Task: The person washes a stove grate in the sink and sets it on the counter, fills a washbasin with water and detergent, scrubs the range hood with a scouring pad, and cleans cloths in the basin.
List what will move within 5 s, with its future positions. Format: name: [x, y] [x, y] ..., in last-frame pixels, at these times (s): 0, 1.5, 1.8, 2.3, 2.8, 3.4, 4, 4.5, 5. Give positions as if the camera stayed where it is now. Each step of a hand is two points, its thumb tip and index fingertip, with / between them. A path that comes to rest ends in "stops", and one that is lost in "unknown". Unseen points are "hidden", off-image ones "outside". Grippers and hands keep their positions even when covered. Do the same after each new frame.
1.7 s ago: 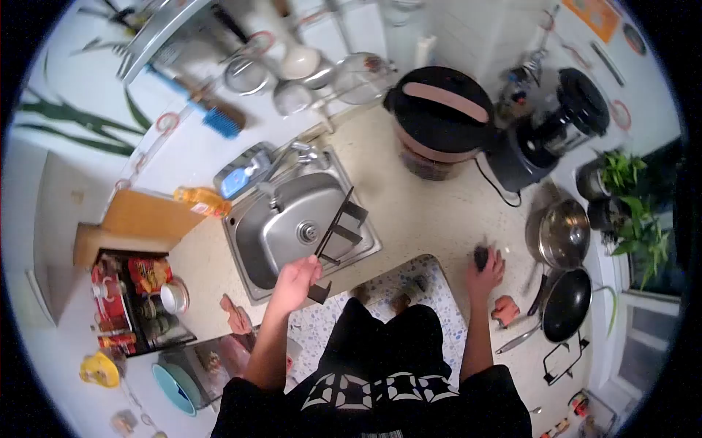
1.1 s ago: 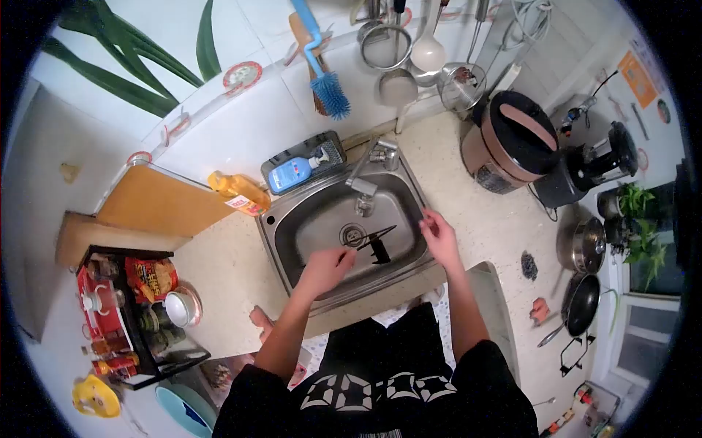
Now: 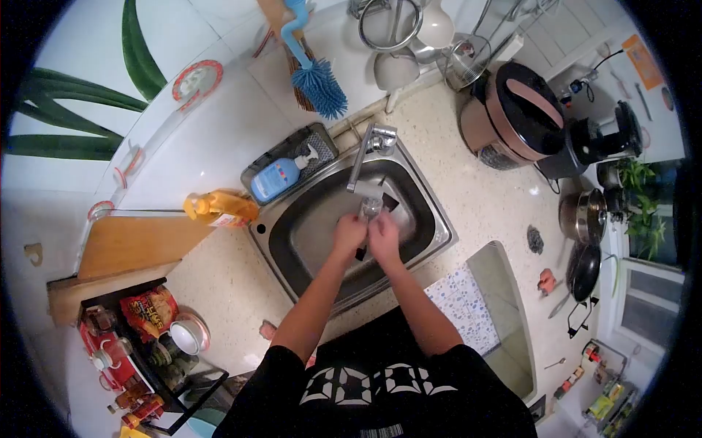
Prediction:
black metal stove grate: [374, 222] [349, 222] [334, 228] [348, 229] [360, 229] [347, 226] [352, 223] [356, 232] [362, 234]
left hand: [361, 220]/[363, 224] [322, 224]/[338, 219] [308, 230]/[322, 222] [347, 227]/[338, 217] [344, 227]/[338, 221] [308, 226]/[319, 223] [345, 226]/[345, 217] [356, 232]/[346, 224] [361, 236]/[351, 228]
right hand: [375, 217]/[372, 214] [372, 230]/[384, 217] [357, 233]/[362, 228] [363, 240]/[366, 222] [410, 226]/[408, 223] [385, 219]/[382, 216] [372, 233]/[368, 221] [380, 244]/[375, 231] [408, 240]/[412, 229]

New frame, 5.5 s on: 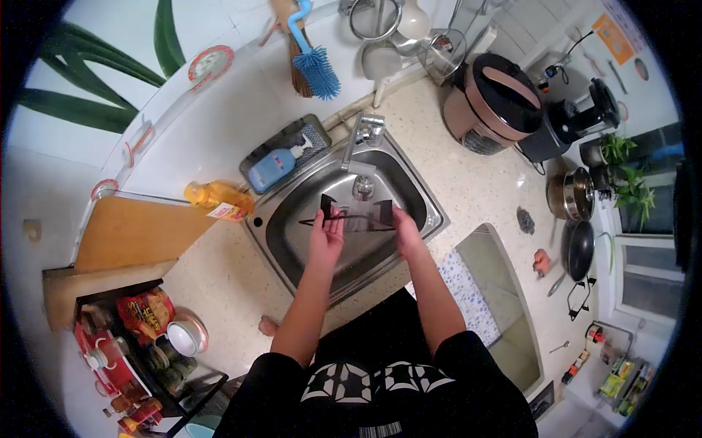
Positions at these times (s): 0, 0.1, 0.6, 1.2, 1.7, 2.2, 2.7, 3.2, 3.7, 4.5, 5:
black metal stove grate: [353, 216] [352, 214] [348, 208] [340, 220] [344, 217] [336, 227] [343, 224] [355, 221] [327, 222] [332, 239] [316, 253]
left hand: [319, 211]/[327, 208] [318, 209]/[326, 207] [314, 209]/[325, 206] [335, 212]/[339, 206] [305, 222]/[314, 214] [303, 234]/[313, 224] [342, 218]/[354, 212] [330, 228]/[340, 220] [304, 246]/[312, 235] [300, 256]/[313, 249] [323, 249]/[332, 243]
right hand: [395, 206]/[381, 209] [391, 200]/[379, 204] [386, 193]/[374, 199] [365, 205]/[354, 214] [389, 209]/[382, 210] [363, 215]/[364, 215] [363, 219]/[364, 215] [396, 208]/[398, 198] [377, 170]/[373, 151] [363, 160]/[357, 145] [486, 263]/[481, 262]

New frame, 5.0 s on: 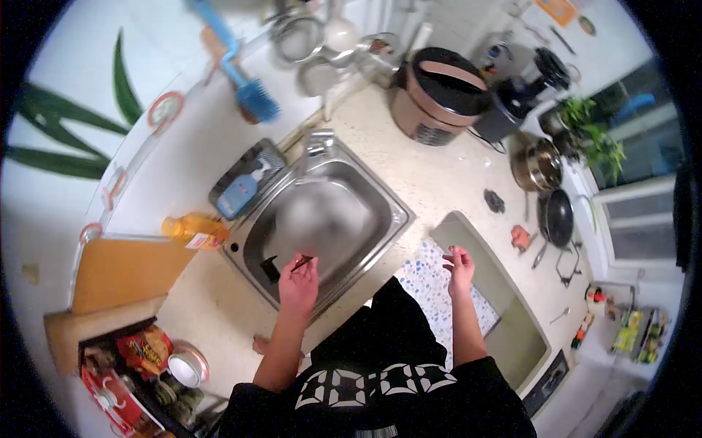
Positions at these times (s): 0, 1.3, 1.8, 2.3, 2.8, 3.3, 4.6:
black metal stove grate: [287, 266] [399, 232] [366, 250] [302, 272] [284, 273] [282, 271] [276, 269]
pink and gray cleaning cloth: [521, 238] [519, 234] [486, 250] [385, 250] [350, 241] [347, 239] [350, 231]
left hand: [293, 261]/[300, 254] [380, 254]/[377, 238] [350, 268]/[352, 249] [293, 283]/[297, 268] [278, 282]/[282, 269] [274, 279]/[277, 265] [259, 276]/[267, 262]
right hand: [456, 248]/[452, 249] [525, 233]/[519, 233] [499, 236]/[489, 231] [391, 238]/[390, 222] [355, 209]/[347, 224] [360, 220]/[347, 218] [346, 217]/[343, 236]

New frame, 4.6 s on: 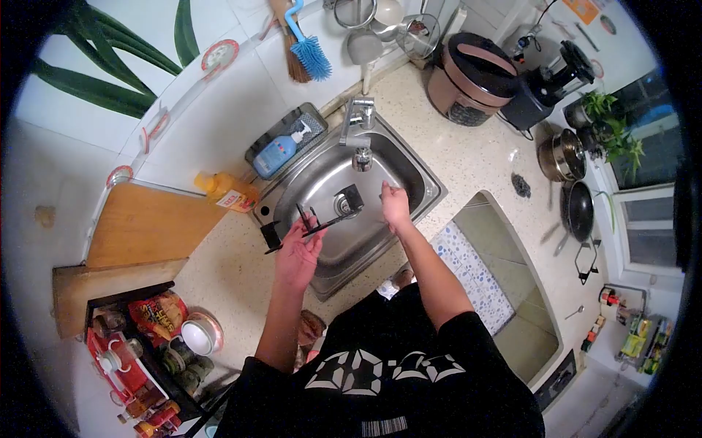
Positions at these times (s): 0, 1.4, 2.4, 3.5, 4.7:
black metal stove grate: [315, 222] [362, 217] [435, 202] [464, 210] [451, 210]
pink and gray cleaning cloth: [387, 194] [432, 204] [465, 216] [497, 229] [500, 201]
left hand: [296, 229]/[305, 216] [376, 211]/[384, 204] [441, 207]/[453, 200] [445, 200]/[459, 191] [404, 230]/[404, 219]
right hand: [384, 181]/[379, 200] [430, 240]/[434, 229] [477, 224]/[480, 220] [500, 224]/[504, 214] [515, 192]/[513, 189]

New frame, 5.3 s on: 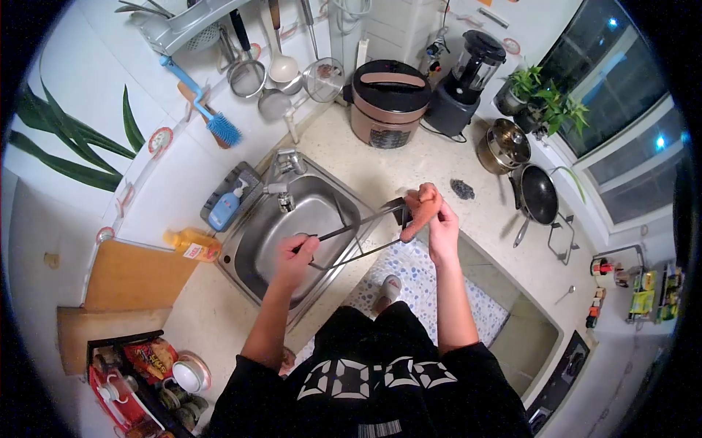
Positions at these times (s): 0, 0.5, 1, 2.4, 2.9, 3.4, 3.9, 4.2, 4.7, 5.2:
black metal stove grate: [353, 235] [346, 237] [336, 241] [312, 257] [311, 253] [334, 246] [326, 249] [315, 251] [330, 248] [325, 251]
pink and gray cleaning cloth: [420, 210] [406, 218] [374, 224] [347, 221] [346, 223] [419, 200] [351, 212] [365, 228] [380, 230] [367, 239]
left hand: [317, 240]/[311, 256] [306, 237]/[303, 252] [319, 239]/[304, 254] [349, 255]/[332, 266] [349, 255]/[333, 266] [334, 248]/[320, 261] [316, 233]/[329, 250] [264, 225]/[272, 219] [265, 233]/[281, 255] [292, 239]/[290, 250]
right hand: [425, 204]/[421, 193] [399, 219]/[395, 206] [386, 226]/[380, 219] [353, 218]/[360, 208] [353, 219]/[351, 209] [431, 204]/[420, 197] [345, 247]/[339, 235] [361, 240]/[360, 236] [387, 231]/[382, 222] [374, 241]/[368, 237]

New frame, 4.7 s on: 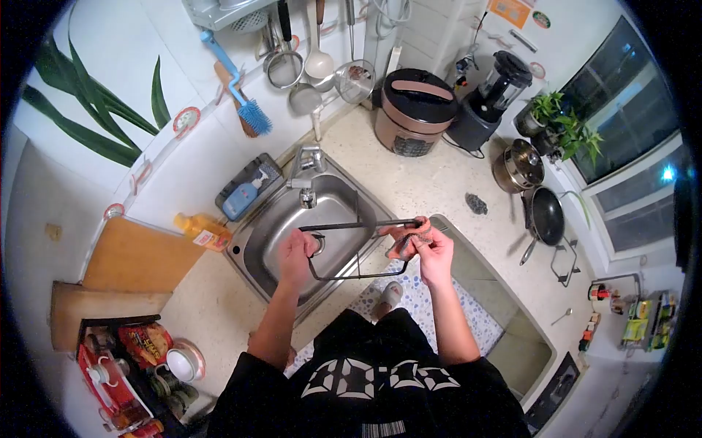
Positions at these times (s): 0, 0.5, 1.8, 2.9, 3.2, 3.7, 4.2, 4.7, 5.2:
black metal stove grate: [358, 249] [353, 251] [347, 254] [334, 259] [331, 254] [353, 238] [336, 241] [336, 235] [329, 240]
pink and gray cleaning cloth: [407, 235] [395, 244] [383, 231] [377, 244] [369, 252] [390, 255] [422, 228] [391, 230] [402, 219]
left hand: [292, 227]/[306, 252] [321, 237]/[316, 247] [333, 240]/[324, 254] [366, 267]/[343, 269] [356, 275]/[346, 266] [291, 221]/[305, 230] [272, 224]/[281, 242] [271, 224]/[283, 243] [285, 232]/[287, 245]
right hand: [413, 237]/[410, 228] [402, 246]/[396, 241] [379, 243]/[388, 241] [373, 254]/[371, 228] [372, 237]/[371, 237] [397, 226]/[391, 230] [446, 219]/[429, 211] [391, 236]/[405, 203] [398, 230]/[398, 201]

